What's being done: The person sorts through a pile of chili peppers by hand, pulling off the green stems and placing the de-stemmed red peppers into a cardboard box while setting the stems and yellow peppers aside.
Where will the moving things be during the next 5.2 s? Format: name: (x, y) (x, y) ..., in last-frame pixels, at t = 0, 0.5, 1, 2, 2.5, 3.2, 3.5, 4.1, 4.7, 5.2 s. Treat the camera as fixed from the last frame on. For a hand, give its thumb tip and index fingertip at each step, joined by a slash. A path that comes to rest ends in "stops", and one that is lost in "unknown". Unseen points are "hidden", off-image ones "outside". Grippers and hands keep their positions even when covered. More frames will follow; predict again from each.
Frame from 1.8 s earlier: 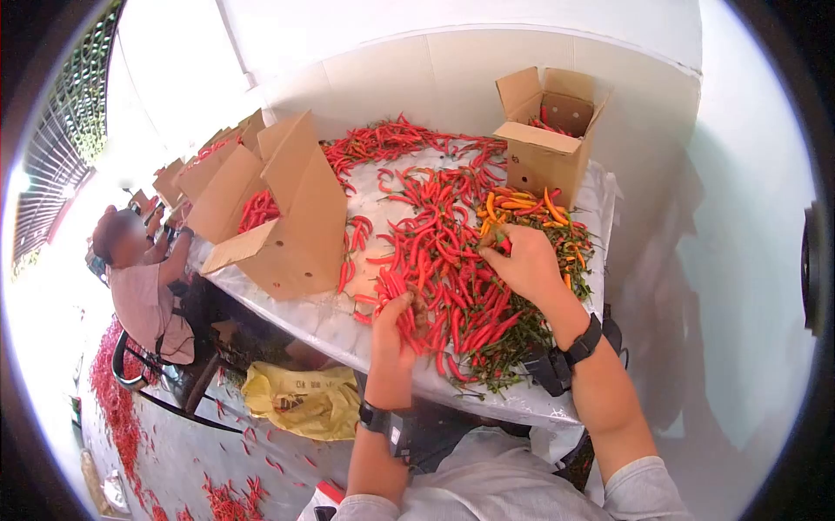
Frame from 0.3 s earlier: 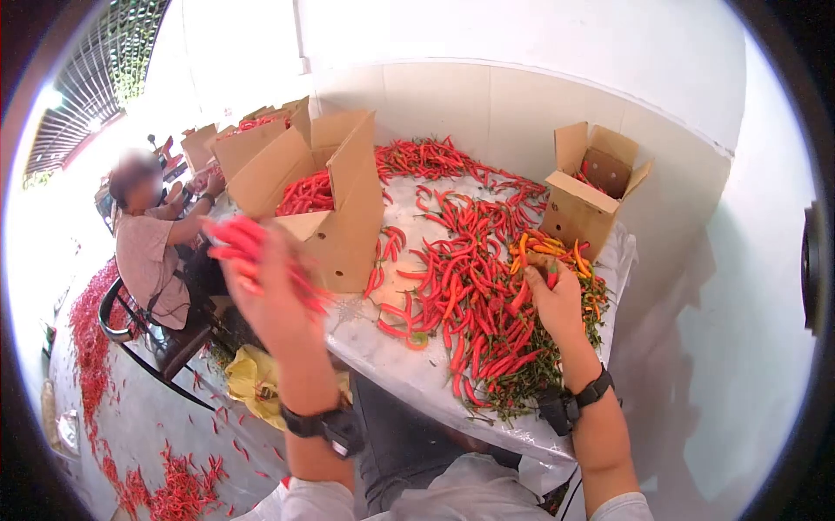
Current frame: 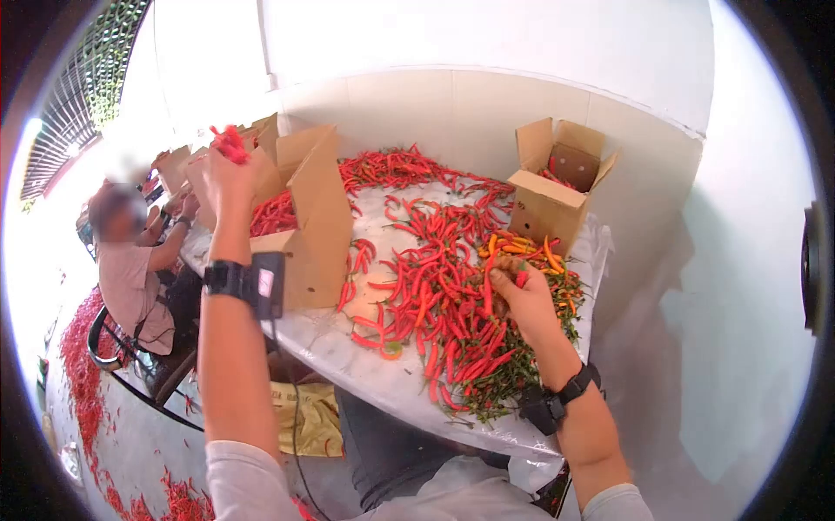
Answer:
short red chili with green stem: (521, 276) (514, 280) (483, 308) (508, 282) (512, 276) (495, 290) (496, 287) (487, 291) (478, 296) (625, 200)
slender red chili pepper: hidden hidden hidden hidden hidden hidden hidden (481, 307) (461, 317) (587, 167)
left hand: (257, 155)/(231, 158) (395, 254)/(374, 230) (417, 285)/(406, 260) (449, 270)/(427, 268) (429, 258)/(430, 250) (459, 304)/(453, 292) (462, 310)/(456, 301) (444, 300)/(442, 288) (464, 319)/(451, 305) (391, 292)/(389, 290)
right hand: (494, 274)/(490, 268) (490, 283)/(497, 278) (469, 326)/(471, 294) (496, 289)/(500, 271) (494, 270)/(495, 267) (472, 293)/(479, 288) (473, 286)/(477, 293) (490, 262)/(478, 292) (459, 308)/(460, 302) (607, 183)/(608, 180)

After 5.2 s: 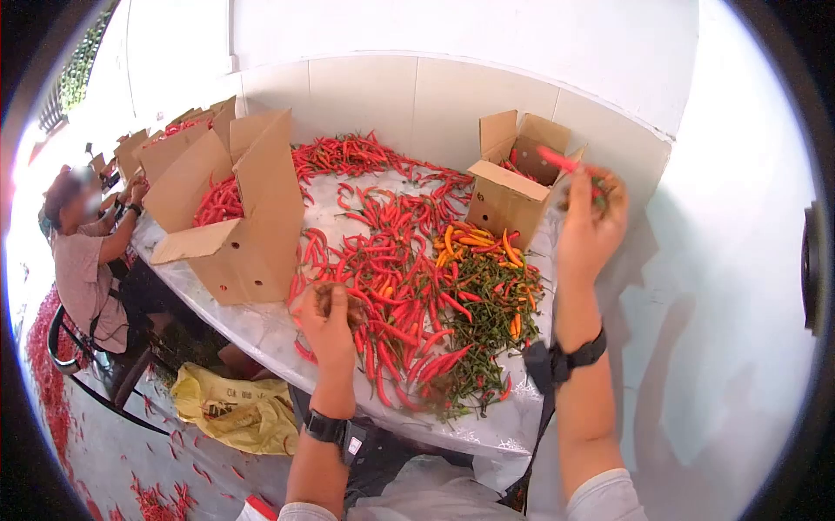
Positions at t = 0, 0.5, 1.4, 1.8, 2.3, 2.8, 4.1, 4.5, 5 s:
long red chili pepper: hidden hidden (424, 293) (401, 312) (408, 326) (410, 320) (346, 305) (358, 310) (377, 314)
red chili pepper: hidden hidden hidden hidden hidden hidden (437, 338) (423, 302) (400, 320)
left hand: (341, 286)/(339, 284) (318, 289)/(321, 285) (330, 291)/(335, 289) (405, 319)/(398, 302) (417, 328)/(410, 309) (414, 323)/(409, 308) (357, 297)/(363, 301) (375, 301)/(372, 296) (392, 318)/(392, 308)
right hand: (579, 176)/(580, 173) (534, 145)/(542, 142) (436, 278)/(432, 264) (416, 306)/(414, 297) (410, 309)/(430, 313) (416, 296)/(421, 317) (458, 359)/(451, 347) (443, 308)/(447, 300) (414, 315)/(420, 313)

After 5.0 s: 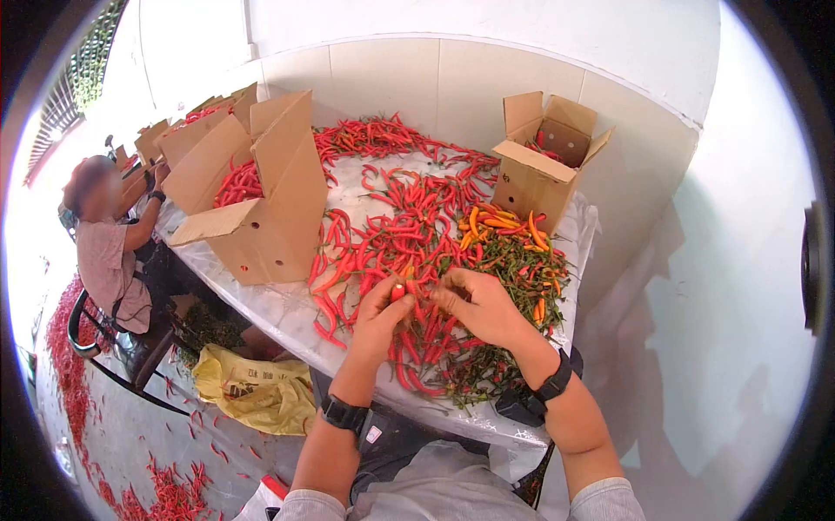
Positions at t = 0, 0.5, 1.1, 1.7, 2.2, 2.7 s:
long red chili pepper: (397, 294) (416, 310) (414, 302) (388, 297) (399, 303) (407, 309)
red chili pepper: (420, 301) (435, 306) (428, 299) (401, 295) (409, 300) (419, 306)
red chili pepper: hidden hidden hidden (464, 340) (428, 303) (431, 313)
left hand: (411, 298)/(412, 288) (433, 314)/(435, 310) (429, 306)/(431, 302) (413, 291)/(408, 283) (434, 314)/(422, 300) (434, 316)/(424, 308)
right hand: (434, 296)/(441, 294) (438, 284)/(442, 310) (454, 277)/(467, 285) (486, 331)/(494, 320) (442, 300)/(443, 292) (445, 302)/(450, 293)

